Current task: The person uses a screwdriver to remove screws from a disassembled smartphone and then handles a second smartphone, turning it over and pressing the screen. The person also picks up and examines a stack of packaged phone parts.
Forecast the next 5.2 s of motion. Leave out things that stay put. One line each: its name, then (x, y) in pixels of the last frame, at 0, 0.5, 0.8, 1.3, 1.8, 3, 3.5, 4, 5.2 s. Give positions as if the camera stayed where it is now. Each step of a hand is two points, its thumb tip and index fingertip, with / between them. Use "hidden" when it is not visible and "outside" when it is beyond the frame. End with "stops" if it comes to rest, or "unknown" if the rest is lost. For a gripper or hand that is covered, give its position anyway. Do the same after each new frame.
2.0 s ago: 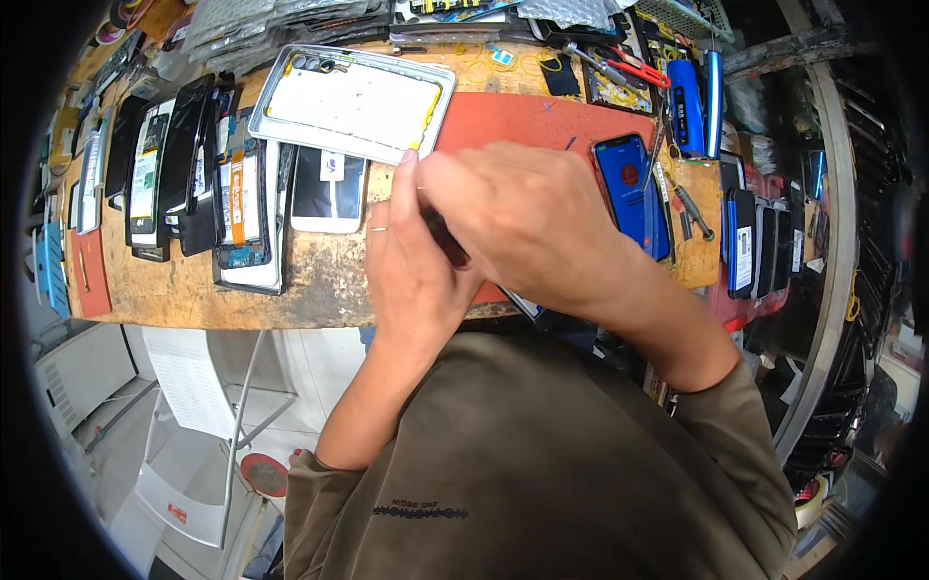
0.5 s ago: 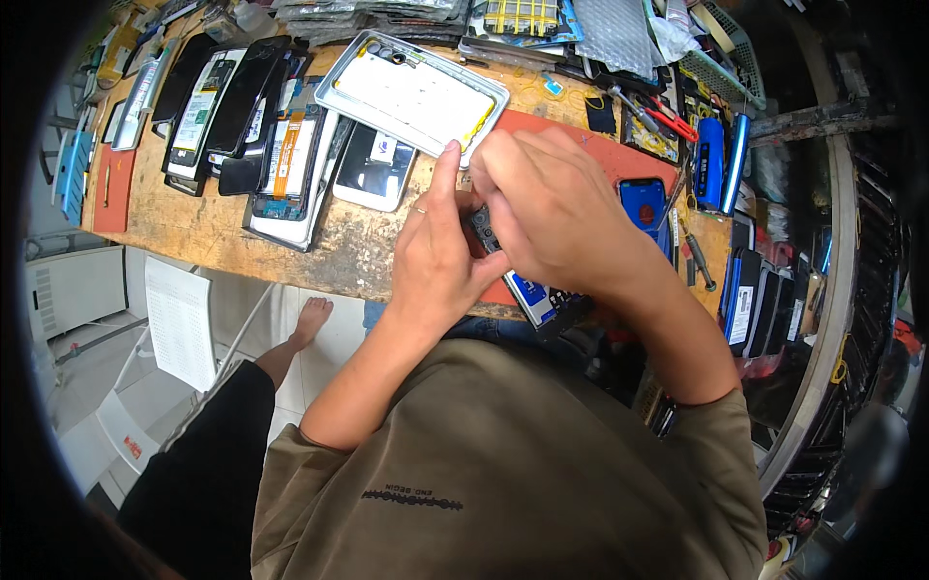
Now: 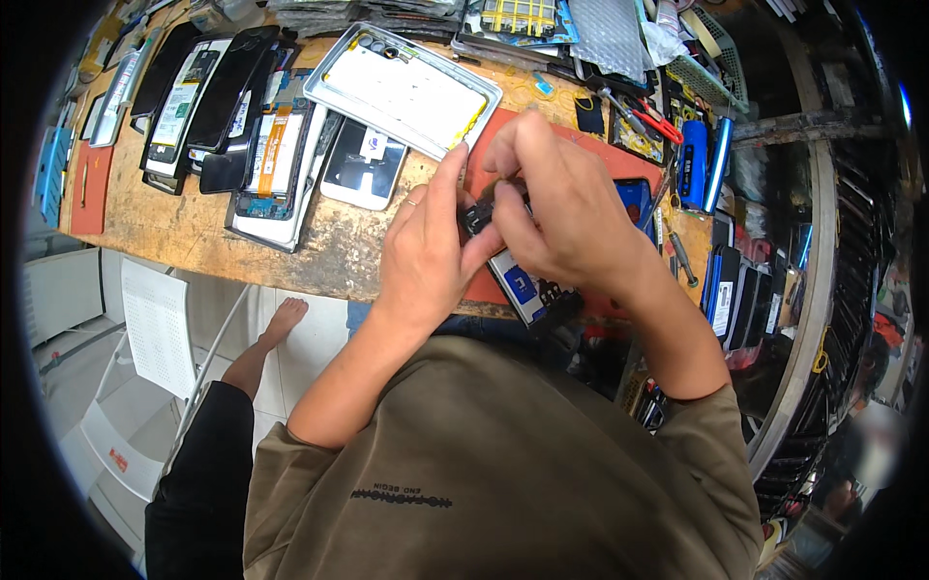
disassembled smartphone body: (518, 270) (526, 256) (526, 256) (526, 256) (525, 251) (501, 241) (504, 255) (509, 260) (518, 256)
black plastic motherboard cover: (480, 215) (477, 167) (389, 55) (396, 65) stops
gold precision screwdriver: (508, 188) (623, 179) (603, 239) (583, 257) (574, 270) hidden (496, 205) (518, 197) (541, 245)
left hand: (498, 236)/(462, 149) (470, 193)/(460, 177) (382, 77)/(335, 33) (398, 227)/(398, 227) (454, 241)/(455, 206) (442, 227)/(453, 205) (444, 226)/(456, 202) (460, 227)/(465, 207) (459, 207)/(444, 204)
right hand: (513, 189)/(512, 160) (616, 178)/(652, 174) (598, 243)/(629, 244) (578, 271)/(605, 276) (574, 278)/(604, 280) (510, 225)/(510, 219) (527, 220)/(520, 203) (530, 216)/(544, 194) (541, 260)/(542, 239)

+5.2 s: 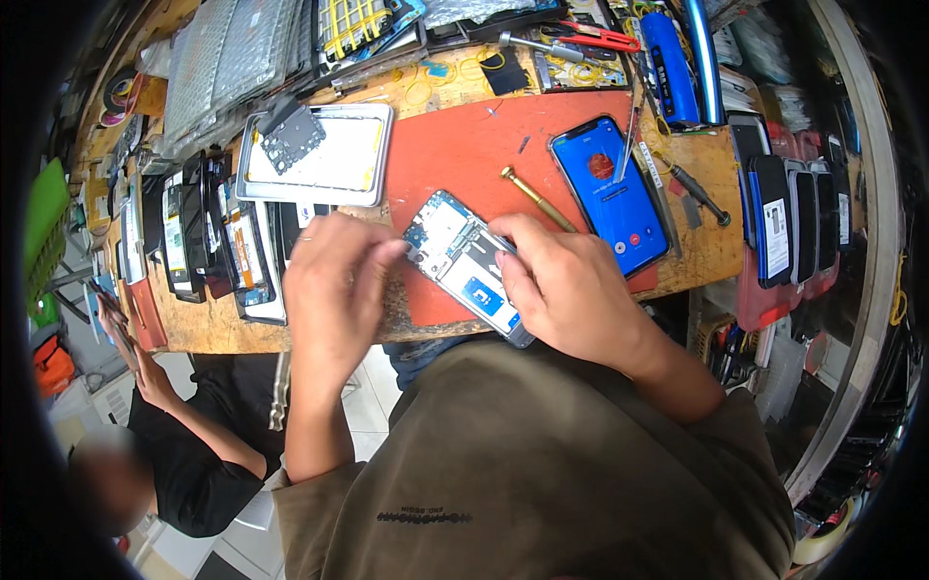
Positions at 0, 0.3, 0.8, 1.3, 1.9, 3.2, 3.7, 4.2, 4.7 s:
blue phone motherboard: (438, 231) (438, 231) (450, 231) (441, 230) (436, 231) (479, 268) (472, 267) stops
left hand: (392, 241)/(378, 244) (375, 234)/(367, 233) (419, 213)/(415, 203) (407, 231)/(404, 214) (367, 249)/(363, 251) (452, 308)/(445, 299) (412, 250)/(406, 245) (401, 234)/(393, 231) (412, 233)/(410, 226)
right hand: (506, 259)/(501, 235) (495, 247)/(494, 223) (507, 309)/(535, 247) (492, 335)/(517, 254) (643, 274)/(642, 239) (536, 334)/(565, 271) (521, 280)/(494, 262) (515, 279)/(489, 255) (520, 287)/(494, 260)

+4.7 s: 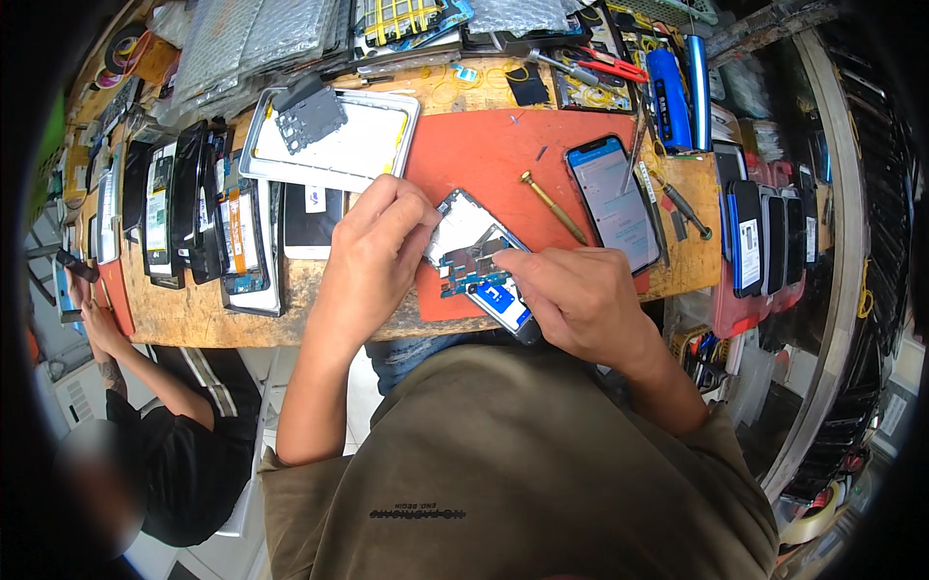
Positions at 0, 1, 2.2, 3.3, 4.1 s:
left hand: (422, 229)/(424, 221) (407, 237)/(405, 227) (399, 226)/(392, 222) (398, 234)/(415, 211) (402, 247)/(422, 219)
right hand: (527, 287)/(506, 259) (524, 284)/(504, 256) (519, 279)/(503, 254) (520, 281)/(505, 258) (515, 265)/(500, 247)

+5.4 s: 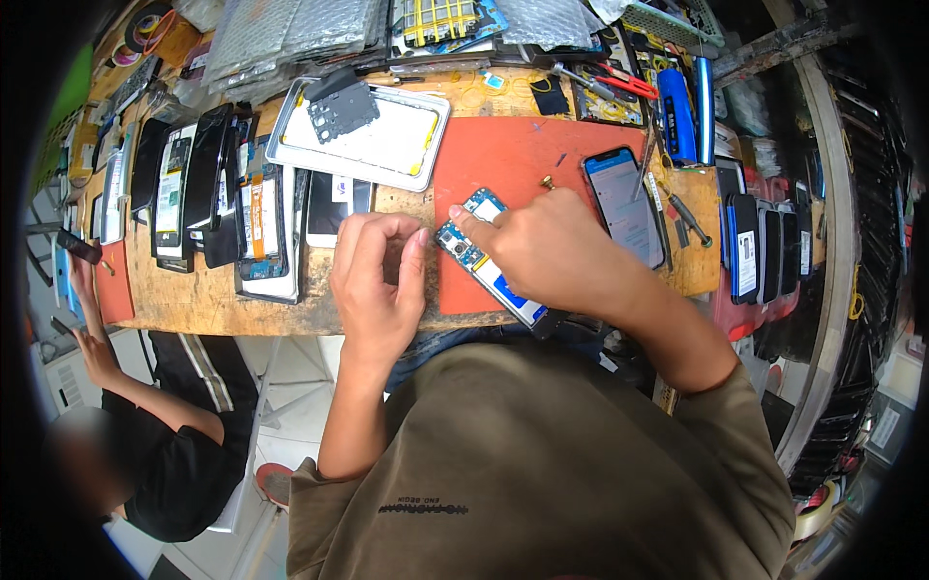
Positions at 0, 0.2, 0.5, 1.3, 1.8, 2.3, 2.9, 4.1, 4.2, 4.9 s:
gold precision screwdriver: hidden hidden (511, 181) hidden hidden (433, 203) hidden (537, 200) (537, 199) (528, 182)
left hand: (418, 234)/(408, 234) (432, 241)/(424, 236) (446, 238)/(439, 231) (418, 245)/(429, 196) (413, 246)/(431, 164) (416, 244)/(422, 172) (414, 241)/(419, 177) (422, 243)/(455, 214) (418, 241)/(451, 211) (377, 258)/(392, 234)
right hand: (501, 243)/(465, 209) (509, 190)/(480, 150) (497, 180)/(473, 121) (470, 218)/(441, 186) (471, 224)/(433, 196) (473, 222)/(436, 192) (464, 232)/(447, 197) (533, 205)/(518, 166) (534, 204)/(520, 165) (584, 232)/(600, 204)

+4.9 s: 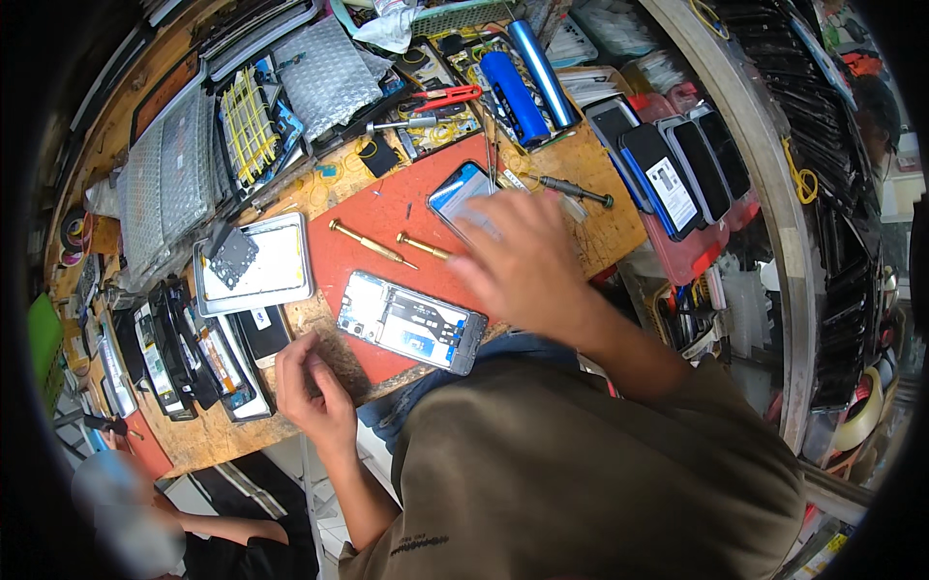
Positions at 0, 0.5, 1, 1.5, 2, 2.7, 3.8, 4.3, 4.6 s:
intact smartphone in a dark case: (476, 210) (483, 216) (360, 96) (332, 137) (311, 164) (355, 172) (352, 169) (335, 163) (294, 164)
left hand: (311, 358)/(313, 335) (360, 334)/(367, 310) (293, 116)/(345, 112) (276, 137)/(321, 134) (250, 159)/(290, 137) (294, 151)/(338, 159) (292, 159)/(337, 151) (271, 160)/(315, 154) (234, 168)/(278, 154)
right hand: (459, 264)/(462, 231) (499, 255)/(516, 178) (376, 149)/(382, 54) (381, 185)/(350, 87) (375, 225)/(339, 110) (380, 99)/(372, 108) (366, 154)/(353, 120) (354, 182)/(345, 148) (358, 215)/(333, 160)

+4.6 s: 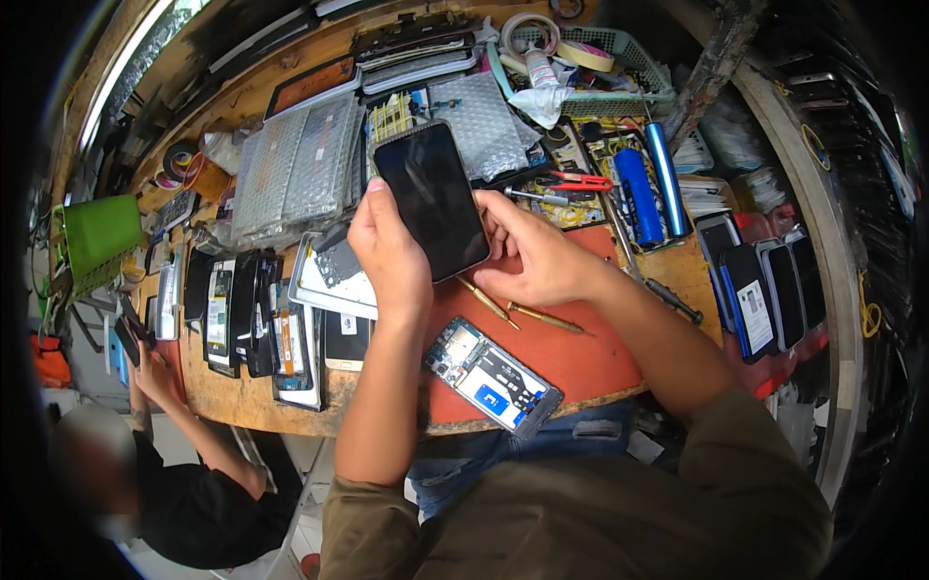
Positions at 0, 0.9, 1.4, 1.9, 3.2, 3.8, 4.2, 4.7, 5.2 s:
intact smartphone in a dark case: (433, 200) (445, 209) (474, 221) (472, 225) (481, 225) (448, 209) (484, 224) (480, 224) (469, 220)
left hand: (375, 182)/(419, 185) (387, 181)/(430, 187) (421, 190)/(454, 197) (420, 191)/(455, 201) (430, 190)/(465, 200) (389, 180)/(428, 184) (437, 189)/(468, 217) (427, 192)/(466, 200) (410, 189)/(450, 194)
right hand: (476, 266)/(468, 209) (485, 270)/(472, 197) (503, 207)/(495, 195) (497, 213)/(491, 195) (503, 211)/(499, 184) (494, 263)/(475, 195) (510, 208)/(505, 184) (482, 232)/(488, 166) (508, 234)/(488, 166)

